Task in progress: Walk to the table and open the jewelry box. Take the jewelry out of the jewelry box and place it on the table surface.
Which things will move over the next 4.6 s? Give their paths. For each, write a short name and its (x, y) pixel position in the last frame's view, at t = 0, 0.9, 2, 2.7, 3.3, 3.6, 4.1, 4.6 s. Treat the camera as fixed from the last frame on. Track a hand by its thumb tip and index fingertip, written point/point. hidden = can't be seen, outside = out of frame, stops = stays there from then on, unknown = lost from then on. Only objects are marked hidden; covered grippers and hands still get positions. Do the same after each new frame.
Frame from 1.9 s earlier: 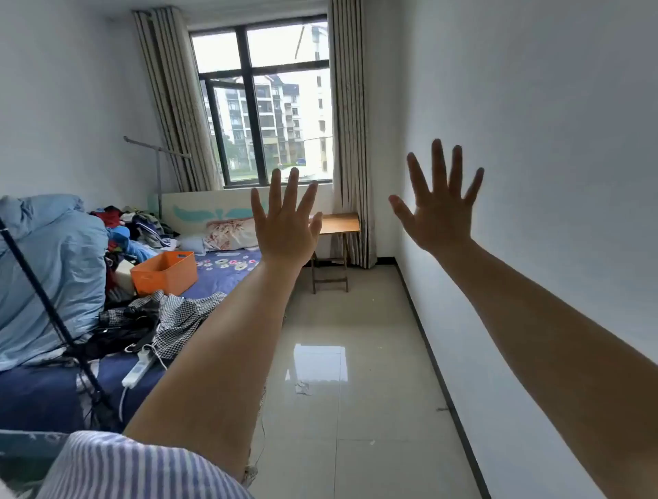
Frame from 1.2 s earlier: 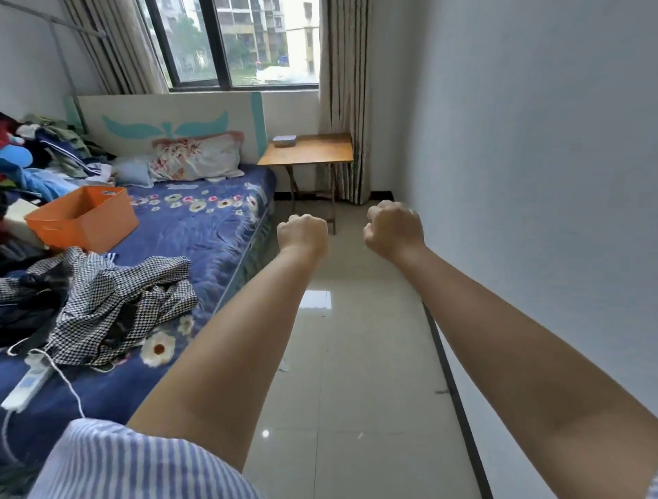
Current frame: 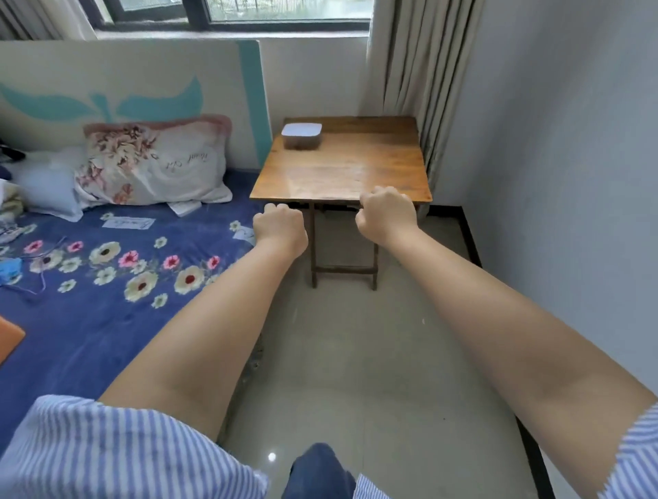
clear jewelry box with white lid: (301, 135) (301, 135) (299, 151) (296, 158) (302, 174) stops
left hand: (297, 225)/(288, 220) (281, 130)/(279, 133) (280, 153)/(282, 155) (274, 151)/(270, 150) (286, 158)/(283, 158) (273, 185)/(272, 181) (278, 180)/(281, 183) (284, 176)/(281, 179)
right hand: (366, 206)/(369, 207) (318, 119)/(320, 124) (312, 155)/(313, 156) (311, 155)/(318, 155) (319, 155)/(327, 156) (310, 164)/(313, 166) (310, 179)/(308, 182) (308, 173)/(308, 178)

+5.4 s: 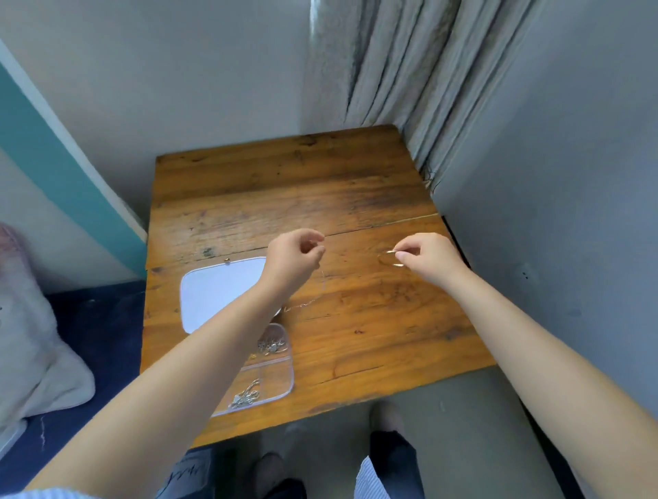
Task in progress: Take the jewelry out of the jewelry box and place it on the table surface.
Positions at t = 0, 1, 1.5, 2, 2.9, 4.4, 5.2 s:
gold bangle: (395, 258) (439, 319) (440, 323) stops
thin silver necklace with small crystal pendant: (293, 303) (390, 290) (390, 299) stops
rose gold necklace with charm pendant: (202, 363) (202, 363) (202, 363) (202, 363) hidden (217, 331) (370, 160)
silver necklace with heart pendant: (246, 394) (246, 394) (246, 394) (246, 394) (244, 399) (259, 345) (410, 171)
left hand: (320, 246)/(323, 239) (411, 362)/(413, 357) (410, 367)/(407, 357) (236, 367)/(238, 366) (190, 355)/(194, 351) (213, 313)/(209, 338) (366, 145)/(365, 146)
right hand: (397, 246)/(392, 244) (447, 336)/(442, 336) (450, 339)/(440, 337) (298, 352)/(294, 353) (251, 384)/(241, 384) (284, 325)/(274, 322) (429, 151)/(421, 154)

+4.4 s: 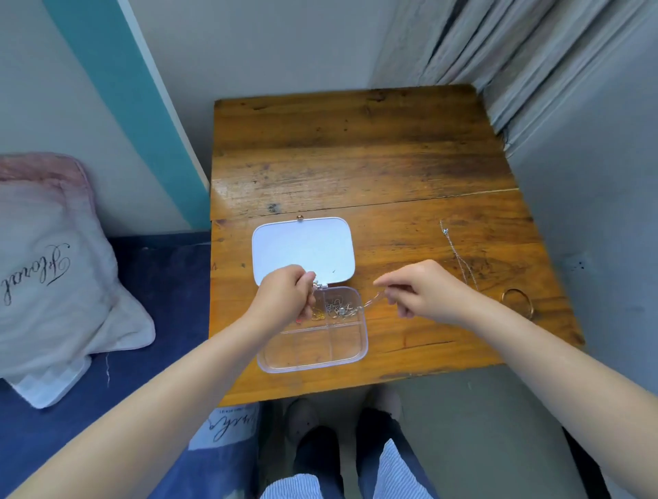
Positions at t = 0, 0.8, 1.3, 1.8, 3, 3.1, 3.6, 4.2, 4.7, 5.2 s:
clear jewelry box with white lid: (311, 319) (311, 319) (311, 319) (311, 319) (313, 300) (313, 299) (304, 302) stops
rose gold necklace with charm pendant: (317, 287) (467, 120) (444, 183) (450, 191) stops
silver necklace with heart pendant: (355, 307) (511, 136) (488, 211) (486, 221) (494, 223) stops
gold necklace with red pendant: (312, 312) (312, 312) (312, 312) (312, 312) (312, 312) (312, 312) (319, 312) (318, 312) (395, 188) (453, 46)
silver necklace with round pendant: (342, 306) (342, 306) (342, 306) (342, 306) (335, 309) (337, 307) (334, 311) (342, 306) (415, 240) (507, 66)
left hand: (308, 269)/(310, 294) (478, 97)/(474, 100) (468, 221)/(464, 222) (460, 234)/(462, 229) (258, 324)/(253, 304) (262, 336)/(258, 312) (291, 312)/(294, 307) (292, 314)/(297, 305) (392, 191)/(404, 199) (465, 46)/(472, 51)
right hand: (386, 289)/(370, 285) (550, 111)/(537, 114) (512, 254)/(503, 258) (510, 284)/(507, 272) (355, 304)/(346, 311) (359, 304)/(350, 310) (340, 305)/(335, 308) (354, 294)/(358, 303) (468, 180)/(458, 185) (542, 18)/(527, 21)

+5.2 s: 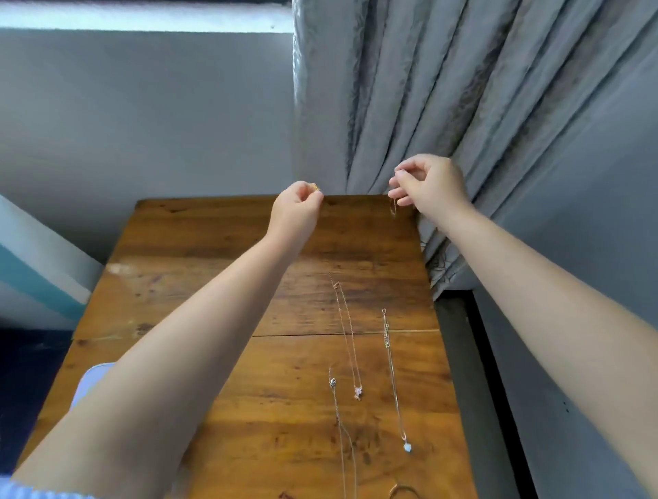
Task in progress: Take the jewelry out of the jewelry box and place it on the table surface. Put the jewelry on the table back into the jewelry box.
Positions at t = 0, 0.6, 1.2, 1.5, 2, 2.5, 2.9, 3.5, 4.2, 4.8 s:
gold bangle: (404, 492) (404, 492) (404, 492) (404, 492) (404, 492) outside outside outside outside (114, 494)
thin silver necklace with small crystal pendant: (342, 435) (342, 435) (342, 435) (342, 435) (342, 435) (344, 456) (310, 495) outside outside outside
gold necklace with red pendant: (316, 187) (327, 272) (324, 287) stops
silver necklace with round pendant: (394, 204) (381, 253) (383, 265) stops
left hand: (316, 194)/(322, 201) (331, 313)/(328, 314) (326, 334)/(316, 331) (315, 422)/(298, 388) (317, 482)/(302, 432) outside outside outside outside (41, 496)/outside
right hand: (402, 170)/(391, 170) (390, 299)/(394, 305) (403, 339)/(395, 318) (417, 411)/(422, 381) (416, 470)/(422, 435) outside outside outside outside outside

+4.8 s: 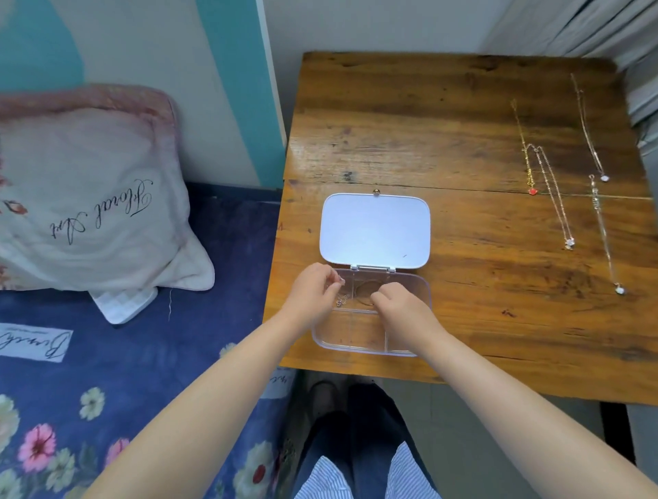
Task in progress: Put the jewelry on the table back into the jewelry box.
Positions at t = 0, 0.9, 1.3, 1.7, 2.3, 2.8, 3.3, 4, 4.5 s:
rose gold necklace with charm pendant: (553, 197) (553, 197) (553, 197) (556, 196) (574, 228) (457, 270) (349, 299) hidden hidden
silver necklace with heart pendant: (605, 236) (605, 236) (605, 236) (589, 227) (608, 250) (559, 294) (456, 281) (400, 289) (403, 296)
left hand: (336, 279)/(341, 285) (395, 295)/(404, 275) (559, 257)/(545, 243) (583, 245)/(560, 236) (568, 261)/(588, 275) (466, 262)/(510, 276) (330, 265)/(350, 283) (332, 320)/(324, 322) (351, 330)/(355, 313)
right hand: (410, 343)/(391, 326) (527, 272)/(519, 261) (624, 286)/(622, 262) (618, 299)/(613, 287) outside/(644, 296) (595, 258)/(623, 264) (481, 252)/(488, 259) (421, 307)/(413, 309) (481, 290)/(475, 284)

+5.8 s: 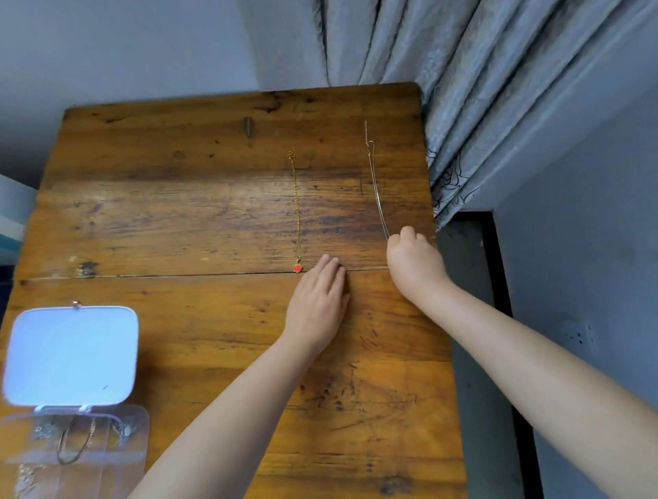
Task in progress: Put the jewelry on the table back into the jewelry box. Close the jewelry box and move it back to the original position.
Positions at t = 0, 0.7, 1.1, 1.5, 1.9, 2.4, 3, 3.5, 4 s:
clear jewelry box with white lid: (77, 420) (77, 420) (77, 420) (98, 401) (100, 401) (97, 404) (119, 390) (92, 444) (90, 336)
silver necklace with round pendant: (375, 185) (333, 313) outside outside outside outside (100, 496) hidden hidden
left hand: (340, 298)/(328, 289) (240, 393)/(241, 370) outside outside outside outside outside outside outside/(0, 360)
right hand: (411, 248)/(394, 239) (330, 308)/(310, 330) (22, 490)/outside outside outside outside (120, 355)/(132, 338) outside/(113, 477) (91, 394)/(95, 360)

